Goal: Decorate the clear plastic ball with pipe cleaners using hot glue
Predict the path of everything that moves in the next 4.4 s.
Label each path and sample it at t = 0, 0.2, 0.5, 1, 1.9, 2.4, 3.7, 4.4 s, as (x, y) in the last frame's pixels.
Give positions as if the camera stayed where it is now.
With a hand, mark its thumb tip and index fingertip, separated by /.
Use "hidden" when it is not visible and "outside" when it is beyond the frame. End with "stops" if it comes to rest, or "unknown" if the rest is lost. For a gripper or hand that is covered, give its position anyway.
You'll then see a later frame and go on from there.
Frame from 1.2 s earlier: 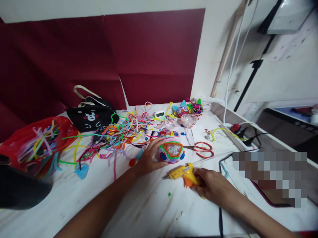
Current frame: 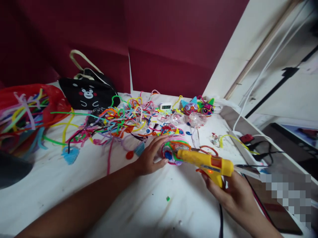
yellow hot glue gun: (209, 164) (205, 162) (201, 162) (195, 161) (192, 162) (193, 163) (206, 180) (201, 183)
right hand: (206, 178)/(205, 173) (204, 175)/(202, 165) (204, 173)/(201, 160) (199, 170)/(194, 157) (200, 171)/(193, 156) (199, 172)/(195, 158) (206, 193)/(204, 191) (209, 179)/(203, 171)

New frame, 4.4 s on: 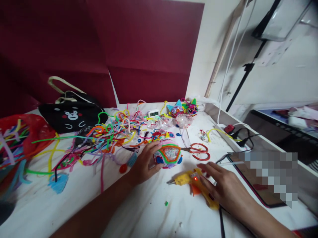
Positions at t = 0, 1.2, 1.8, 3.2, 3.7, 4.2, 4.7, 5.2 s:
right hand: (199, 175)/(194, 168) (164, 152)/(160, 149) (162, 152)/(160, 149) (162, 155)/(161, 151) (163, 154)/(160, 150) stops

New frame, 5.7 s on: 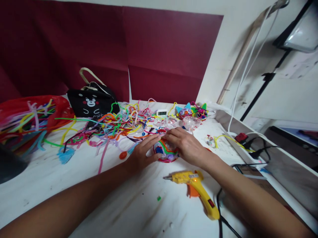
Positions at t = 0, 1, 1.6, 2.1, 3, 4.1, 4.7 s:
left hand: (160, 154)/(161, 139) (160, 155)/(161, 138) (160, 154)/(162, 139) (160, 155)/(162, 139) (160, 154)/(162, 139) (159, 155)/(161, 137) (151, 148)/(154, 136)
right hand: (170, 143)/(163, 140) (171, 143)/(163, 142) (173, 142)/(163, 140) (182, 135)/(170, 138) (180, 138)/(169, 140) (178, 137)/(169, 139) (185, 131)/(175, 129)

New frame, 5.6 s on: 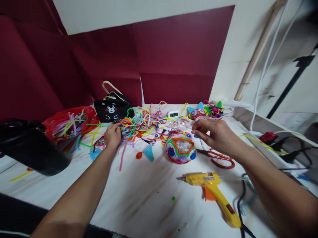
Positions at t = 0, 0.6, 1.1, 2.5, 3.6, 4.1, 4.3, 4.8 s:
light blue pipe cleaner: hidden hidden hidden hidden (186, 124) (195, 126) (201, 134) (221, 151)
left hand: (120, 127)/(123, 125) (114, 125)/(115, 126) (128, 127)/(128, 123) unknown
right hand: (194, 132)/(193, 134) (193, 134)/(192, 136) (193, 136)/(191, 138) (190, 138)/(189, 141) (200, 126)/(197, 126) (201, 129)/(200, 132) (199, 131)/(196, 132) (218, 192)/(225, 194)

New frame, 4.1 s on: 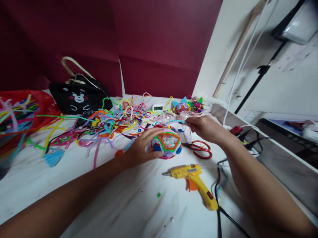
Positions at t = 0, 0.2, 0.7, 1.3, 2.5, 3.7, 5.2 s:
yellow hot glue gun: (191, 175) (191, 175) (191, 175) (193, 173) (193, 147) (185, 149) (186, 149)
light blue pipe cleaner: (181, 122) (186, 129) (204, 146) stops
right hand: (187, 124)/(185, 127) (184, 126)/(181, 127) (201, 184)/(206, 184) (197, 182)/(202, 183) (194, 163)/(198, 155) (188, 162)/(189, 152) (189, 162)/(189, 152)

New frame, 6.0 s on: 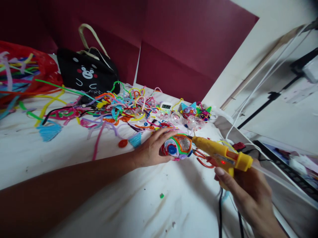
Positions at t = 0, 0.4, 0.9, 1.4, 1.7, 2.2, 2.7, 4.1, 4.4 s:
clear plastic ball decorated with pipe cleaners: (177, 146) (177, 146) (177, 146) (177, 147) (176, 147) (177, 146) (178, 144) (176, 142) (173, 141)
yellow hot glue gun: (221, 155) (206, 182) (197, 186) stops
left hand: (171, 157)/(177, 133) (172, 157)/(177, 133) (171, 156)/(178, 133) (171, 157)/(177, 133) (171, 157)/(176, 132) (170, 157)/(176, 134) (170, 155)/(174, 134) (168, 154)/(169, 132) (166, 153)/(166, 131)
right hand: (218, 170)/(221, 160) (209, 193)/(203, 187) (194, 142)/(193, 139) (179, 135)/(181, 136) (179, 135)/(181, 136) (177, 134)/(182, 135) (190, 136)/(181, 133) (200, 136)/(190, 133) (200, 138)/(187, 134)

